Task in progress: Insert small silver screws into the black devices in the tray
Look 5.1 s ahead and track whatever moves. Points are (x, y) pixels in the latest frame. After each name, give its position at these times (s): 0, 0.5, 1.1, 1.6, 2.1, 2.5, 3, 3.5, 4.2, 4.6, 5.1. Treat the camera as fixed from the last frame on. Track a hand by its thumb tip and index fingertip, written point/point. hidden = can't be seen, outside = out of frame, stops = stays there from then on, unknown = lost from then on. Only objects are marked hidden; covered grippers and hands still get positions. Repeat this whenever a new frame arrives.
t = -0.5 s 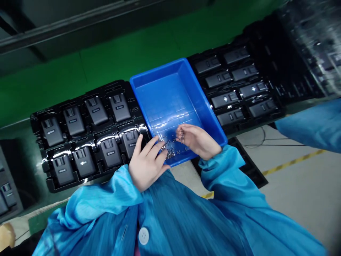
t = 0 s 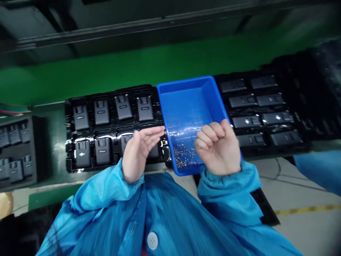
handful of small silver screws: (163, 149) (115, 154) (121, 152) (115, 153) (109, 152) (101, 151) (101, 148) (99, 148) (101, 147) (101, 149) (94, 149)
left hand: (136, 127)/(161, 128) (112, 135)/(128, 125) (115, 136)/(129, 124) (105, 135)/(124, 123) (99, 135)/(113, 122) (95, 134)/(105, 122) (96, 135)/(104, 126) (95, 134)/(103, 125) (90, 133)/(104, 123) (93, 136)/(101, 122) (95, 137)/(86, 137)
right hand: (221, 114)/(221, 137) (123, 128)/(128, 155) (190, 119)/(194, 143) (140, 146)/(138, 144) (104, 146)/(107, 147) (96, 136)/(97, 137) (106, 103)/(112, 106) (109, 106)/(111, 109) (99, 126)/(95, 124) (89, 142)/(91, 143) (92, 143)/(96, 145)

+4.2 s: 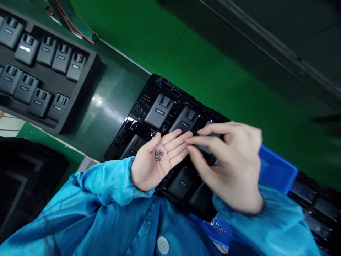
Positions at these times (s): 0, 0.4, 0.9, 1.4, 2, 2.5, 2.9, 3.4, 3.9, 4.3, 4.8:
handful of small silver screws: (159, 155) (162, 162) (162, 163) (161, 159) (160, 158) (160, 156) (159, 160) (159, 162) (158, 166) stops
left hand: (160, 131)/(180, 130) (158, 135)/(187, 132) (159, 138)/(180, 153) (172, 144)/(177, 132) (170, 142)/(176, 133) (166, 139)/(177, 132) (157, 134)/(181, 130) (157, 135)/(185, 130) (162, 139)/(188, 131) (161, 139)/(192, 135) (162, 141)/(187, 130)
right hand: (191, 142)/(190, 139) (167, 154)/(167, 156) (167, 156)/(167, 159) (200, 108)/(202, 111) (188, 104)/(188, 108) (196, 111)/(187, 110) (168, 155)/(166, 155) (165, 159)/(162, 161) (171, 155)/(173, 157) (174, 159)/(170, 158) (166, 158)/(167, 160)

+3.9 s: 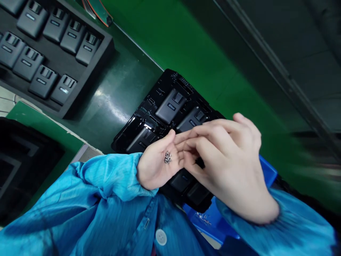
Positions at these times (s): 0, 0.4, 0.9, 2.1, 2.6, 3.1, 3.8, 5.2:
handful of small silver screws: (167, 157) (167, 159) (167, 158) (149, 140) (149, 139) (153, 141) (153, 141) (140, 139)
left hand: (173, 133)/(202, 126) (173, 132)/(207, 130) (174, 134)/(199, 125) (157, 116)/(167, 110) (154, 114)/(167, 111) (147, 111)/(178, 110) (152, 115)/(173, 111) (146, 114)/(165, 113)
right hand: (183, 147)/(185, 149) (188, 151)/(184, 150) (179, 149)/(181, 151) (190, 96)/(191, 98) (190, 101)/(185, 102) (171, 133)/(169, 133) (177, 110)/(176, 111) (233, 121)/(224, 97)

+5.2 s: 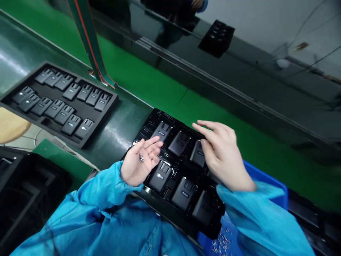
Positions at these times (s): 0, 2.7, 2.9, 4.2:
black plastic tray of devices: (178, 169) (297, 201) outside outside
right hand: (203, 141)/(191, 126) outside outside outside

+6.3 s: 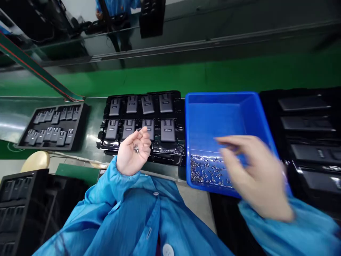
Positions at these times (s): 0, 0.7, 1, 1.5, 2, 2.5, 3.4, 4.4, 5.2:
handful of small silver screws: (136, 149) (130, 153) (144, 154) (147, 158) (149, 158) (152, 159) (152, 158) (148, 159) (149, 161)
left hand: (138, 134)/(144, 129) (130, 137)/(139, 132) (139, 134)/(161, 131) (149, 141)/(156, 138) (152, 140)/(159, 136) (152, 138)/(169, 137) (151, 138)/(168, 137) (148, 140)/(153, 141) (151, 142)/(154, 142)

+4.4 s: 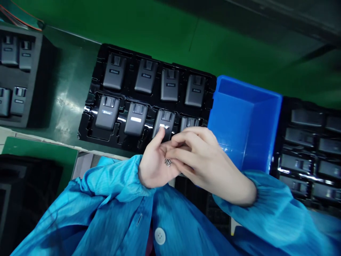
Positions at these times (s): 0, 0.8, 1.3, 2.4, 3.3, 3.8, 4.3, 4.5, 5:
handful of small silver screws: (168, 163) (168, 165) (169, 165) (165, 163) (163, 161) (161, 162) (157, 159) (152, 159) (147, 157)
left hand: (162, 132)/(186, 142) (165, 135)/(188, 144) (164, 135)/(192, 144) (163, 129)/(190, 137) (155, 128)/(190, 130) (154, 130)/(184, 129) (150, 129)/(179, 127) (144, 127)/(173, 125) (140, 124)/(168, 125)
right hand: (173, 154)/(169, 158) (173, 158)/(174, 161) (176, 158)/(177, 165) (188, 112)/(183, 117) (172, 157)/(172, 159) (161, 156)/(165, 160) (168, 145)/(168, 146) (181, 118)/(182, 118) (177, 110)/(175, 116)

